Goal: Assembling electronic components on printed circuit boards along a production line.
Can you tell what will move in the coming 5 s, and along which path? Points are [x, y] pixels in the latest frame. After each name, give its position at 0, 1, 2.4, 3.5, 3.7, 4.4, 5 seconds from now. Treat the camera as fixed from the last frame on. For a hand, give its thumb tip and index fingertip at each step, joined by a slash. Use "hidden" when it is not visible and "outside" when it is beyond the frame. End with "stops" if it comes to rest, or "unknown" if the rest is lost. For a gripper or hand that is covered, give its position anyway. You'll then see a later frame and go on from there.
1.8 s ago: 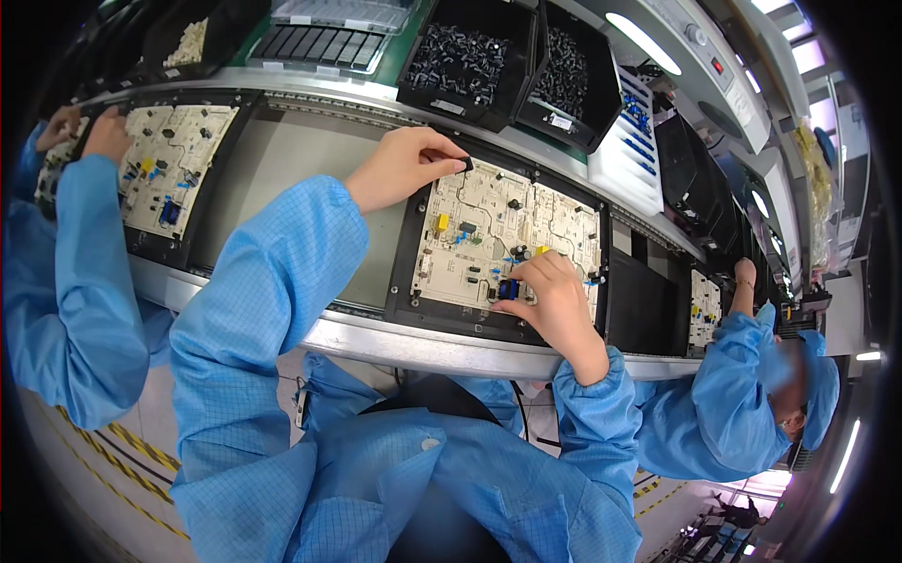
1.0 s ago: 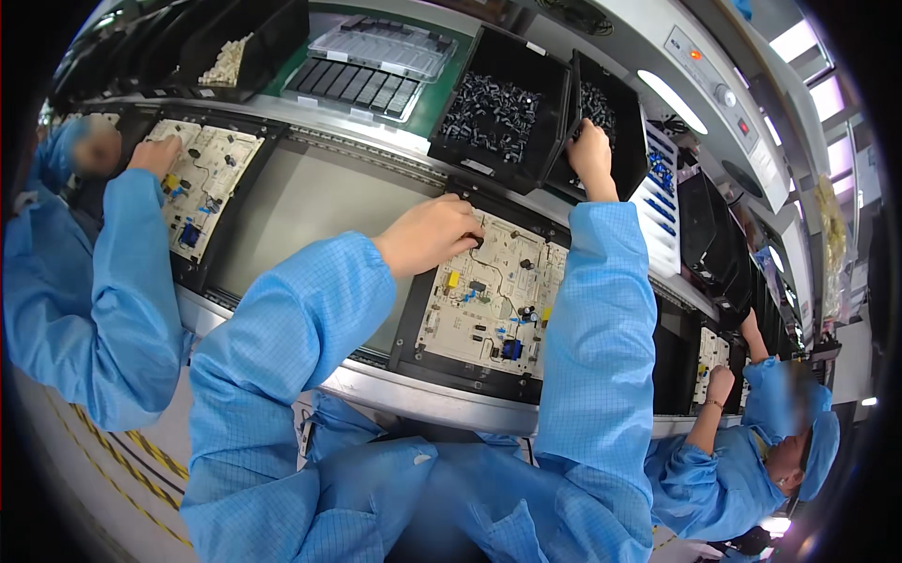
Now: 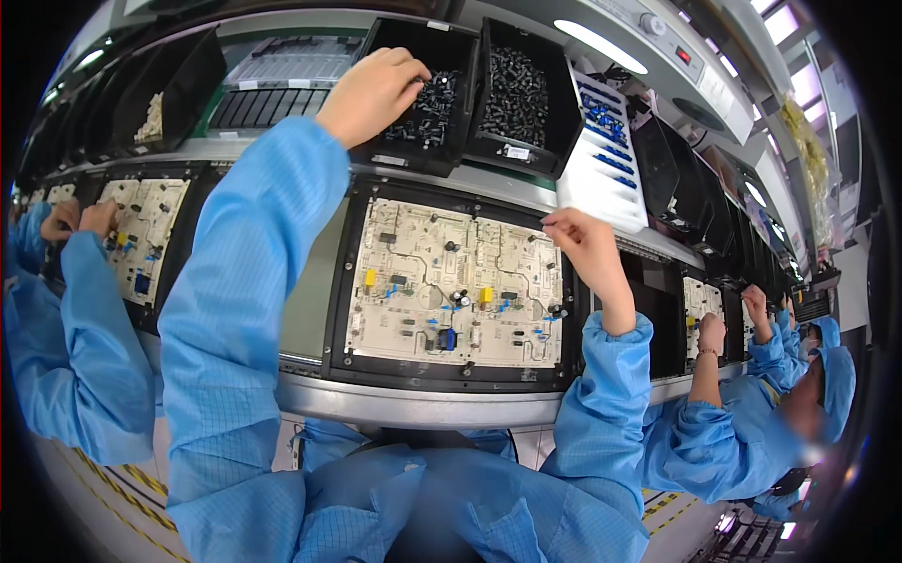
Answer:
blue and black transformer: hidden hidden [613, 145] [588, 210] [587, 211] [530, 257] [519, 252]
small black cylindrical capacitor: [544, 225] [530, 257] [465, 245] stops
small black cylindrical capacitor: hidden hidden [495, 347] [483, 334] [479, 334] [484, 329] [437, 339]
left hand: [418, 90]/[419, 77] [423, 104]/[425, 95] [493, 357]/[509, 345] [485, 346]/[499, 331] [480, 344]/[493, 331] [475, 359]/[486, 349] [452, 279]/[453, 266]
right hand: [551, 233]/[551, 225] [539, 260]/[536, 253] [604, 145]/[618, 148] [585, 215]/[598, 209] [583, 216]/[595, 210] [528, 271]/[531, 241] [518, 270]/[531, 250]

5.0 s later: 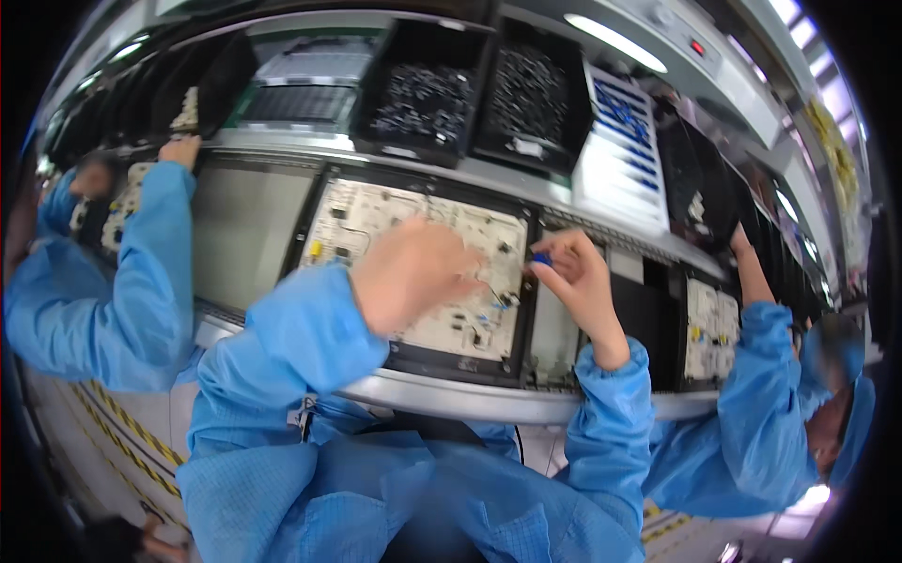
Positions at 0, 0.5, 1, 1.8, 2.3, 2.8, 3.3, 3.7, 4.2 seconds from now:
blue and black transformer: [541, 259] [558, 270] [576, 236] [539, 255] [508, 305] [463, 337] [454, 338] [447, 324] [421, 326]
small black rectangular component: hidden hidden hidden outside [426, 226] [414, 243] [414, 243] [411, 223] [403, 230]
left hand: [472, 277]/[473, 265] [391, 51]/[391, 43] [401, 53]/[402, 41] outside [420, 231]/[427, 216] [409, 246]/[415, 234] [409, 244]/[414, 234] [406, 221]/[409, 215] [400, 227]/[403, 220]
right hand: [539, 277]/[553, 258] [562, 271]/[557, 261] [569, 260]/[576, 232] [534, 275]/[540, 241] [504, 318]/[515, 289] [473, 351]/[476, 324] [466, 350]/[469, 322] [458, 338]/[463, 311] [485, 133]/[498, 126]

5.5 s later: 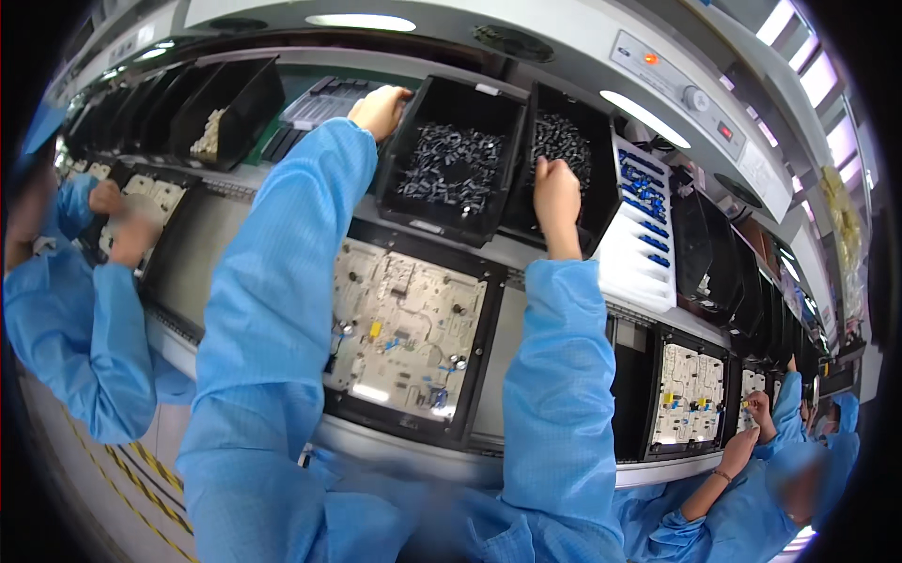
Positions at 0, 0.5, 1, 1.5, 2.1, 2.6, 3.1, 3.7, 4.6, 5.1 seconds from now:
small black rectangular component: hidden hidden hidden hidden hidden hidden hidden [535, 321] [505, 316] [505, 316]
small black cylindrical capacitor: hidden hidden hidden [544, 167] [604, 417] [612, 427] [482, 459] [614, 338] [592, 352] [575, 352]
left hand: [403, 106]/[408, 96] [400, 97]/[408, 93] [393, 100]/[392, 92] [409, 48]/[403, 44] [527, 451]/[547, 440] [527, 507]/[534, 488] outside/[529, 549] [530, 323]/[533, 313] [551, 277]/[539, 265] [477, 206]/[467, 187]
right hand: [540, 158]/[547, 175] [539, 153]/[547, 171] [533, 160]/[543, 177] [550, 154]/[559, 157] [612, 405]/[614, 402] [619, 409]/[618, 406] [511, 420]/[509, 414] [615, 296]/[610, 292] [577, 325]/[579, 320] [567, 330]/[563, 321]

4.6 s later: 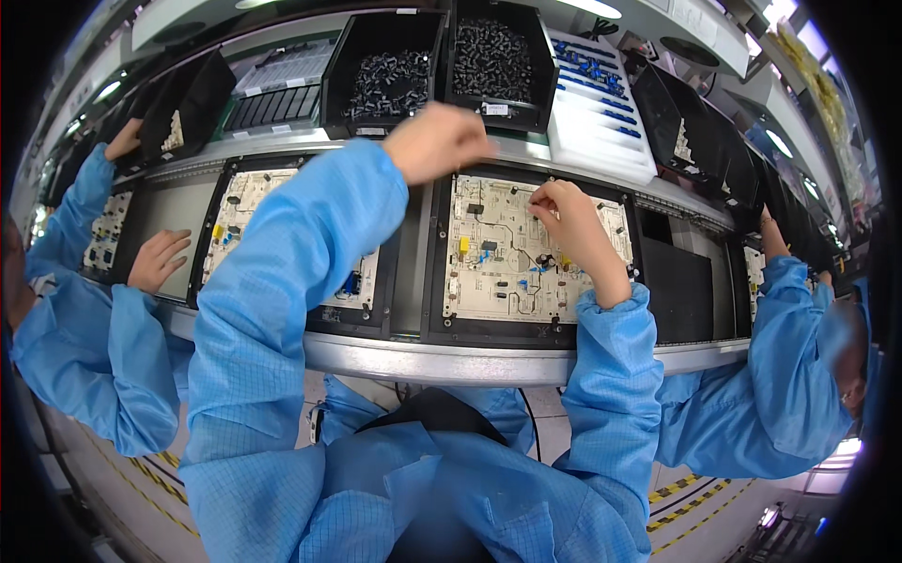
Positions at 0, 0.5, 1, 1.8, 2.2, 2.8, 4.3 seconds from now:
blue and black transformer: hidden hidden hidden hidden hidden [607, 94] [511, 195]
small black cylindrical capacitor: [531, 204] [521, 209] [523, 213] [481, 208] stops
small black cylindrical capacitor: hidden hidden hidden [409, 190] [417, 226] [469, 292] [432, 291]
left hand: [487, 152]/[477, 147] [419, 116]/[408, 104] [411, 107]/[410, 100] [412, 203]/[424, 190] [425, 240]/[431, 224] [470, 310]/[474, 292] [451, 241]/[449, 221]
right hand: [539, 205]/[541, 200] [529, 212]/[523, 204] [528, 214]/[526, 207] [560, 130]/[564, 114] [614, 124]/[616, 122] [603, 105]/[610, 98] [504, 218]/[508, 176]

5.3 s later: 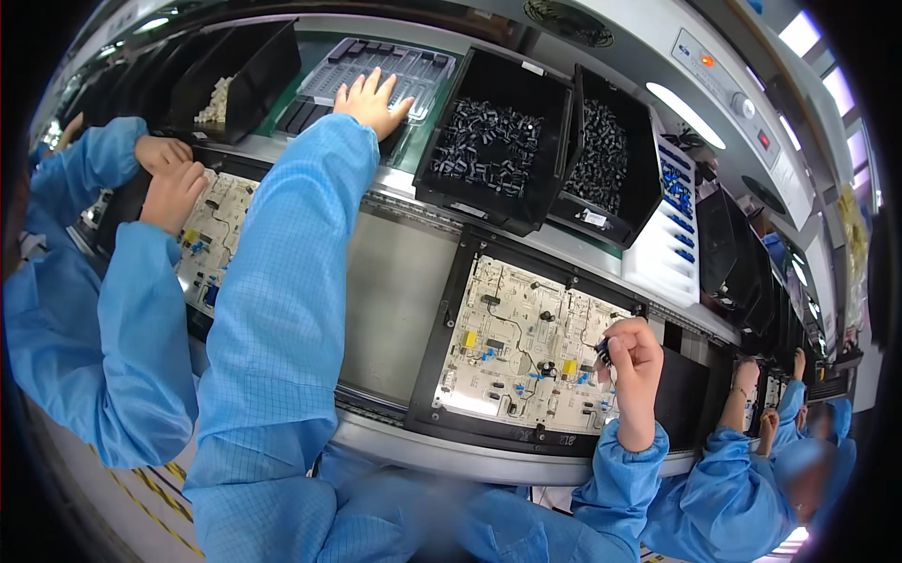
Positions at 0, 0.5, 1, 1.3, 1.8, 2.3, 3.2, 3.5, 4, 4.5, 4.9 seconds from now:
blue and black transformer: [605, 350] [591, 332] [590, 339] [600, 350] [602, 353] [606, 332] [576, 356] [568, 392] [554, 432] [467, 431] [451, 425]
clear plastic tray: [381, 77] [374, 82] [353, 101] [357, 106] [378, 89] [376, 99] stops
small black rectangular component: hidden hidden hidden hidden hidden hidden hidden hidden [501, 349] [480, 330] [469, 300]
left hand: [409, 101]/[389, 75] [389, 126]/[386, 92] [358, 133]/[351, 117] [372, 161]/[367, 119] [393, 131]/[397, 95] [412, 72]/[420, 56] [421, 41]/[423, 29] [429, 27]/[421, 12] [492, 342]/[501, 326] [481, 328]/[486, 311] [475, 300]/[479, 282]
right hand: [606, 340]/[605, 332] [596, 331]/[599, 313] [594, 334]/[595, 316] [600, 340]/[601, 322] [583, 351]/[590, 325] [571, 354]/[586, 320] [557, 377]/[566, 350] [552, 396]/[558, 372] [549, 414]/[555, 395] [496, 417]/[497, 386] [484, 410]/[479, 385]

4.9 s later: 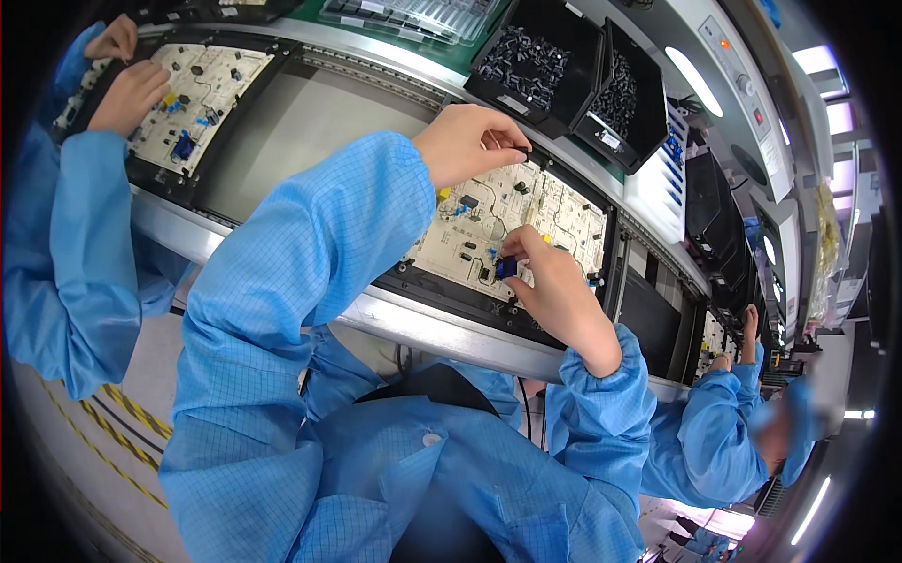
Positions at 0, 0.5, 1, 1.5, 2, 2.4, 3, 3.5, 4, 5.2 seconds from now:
blue and black transformer: [506, 267] [501, 262] [495, 236] [495, 236] [495, 236] [495, 236] [495, 236] [495, 236] [495, 236] hidden
small black rectangular component: [523, 152] [519, 135] [505, 145] [535, 169] [540, 183] [541, 182] [526, 179] [526, 179] [526, 179] hidden
small black cylindrical capacitor: hidden hidden hidden hidden hidden hidden [572, 298] [542, 285] [544, 282] [508, 280]
left hand: [519, 161]/[521, 149] [514, 143]/[517, 132] [495, 149]/[495, 140] [526, 177]/[529, 167] [531, 187]/[531, 184] [534, 188]/[535, 182] [521, 85]/[511, 74] [517, 84]/[513, 74] [618, 60]/[620, 56] [635, 96]/[633, 89]
right hand: [512, 281]/[513, 249] [509, 281]/[507, 249] [545, 105]/[547, 87] [528, 91]/[526, 80] [533, 92]/[534, 88] [571, 113]/[580, 107] [575, 303]/[580, 293] [540, 293]/[553, 284] [546, 290]/[557, 282] [630, 119]/[634, 119]

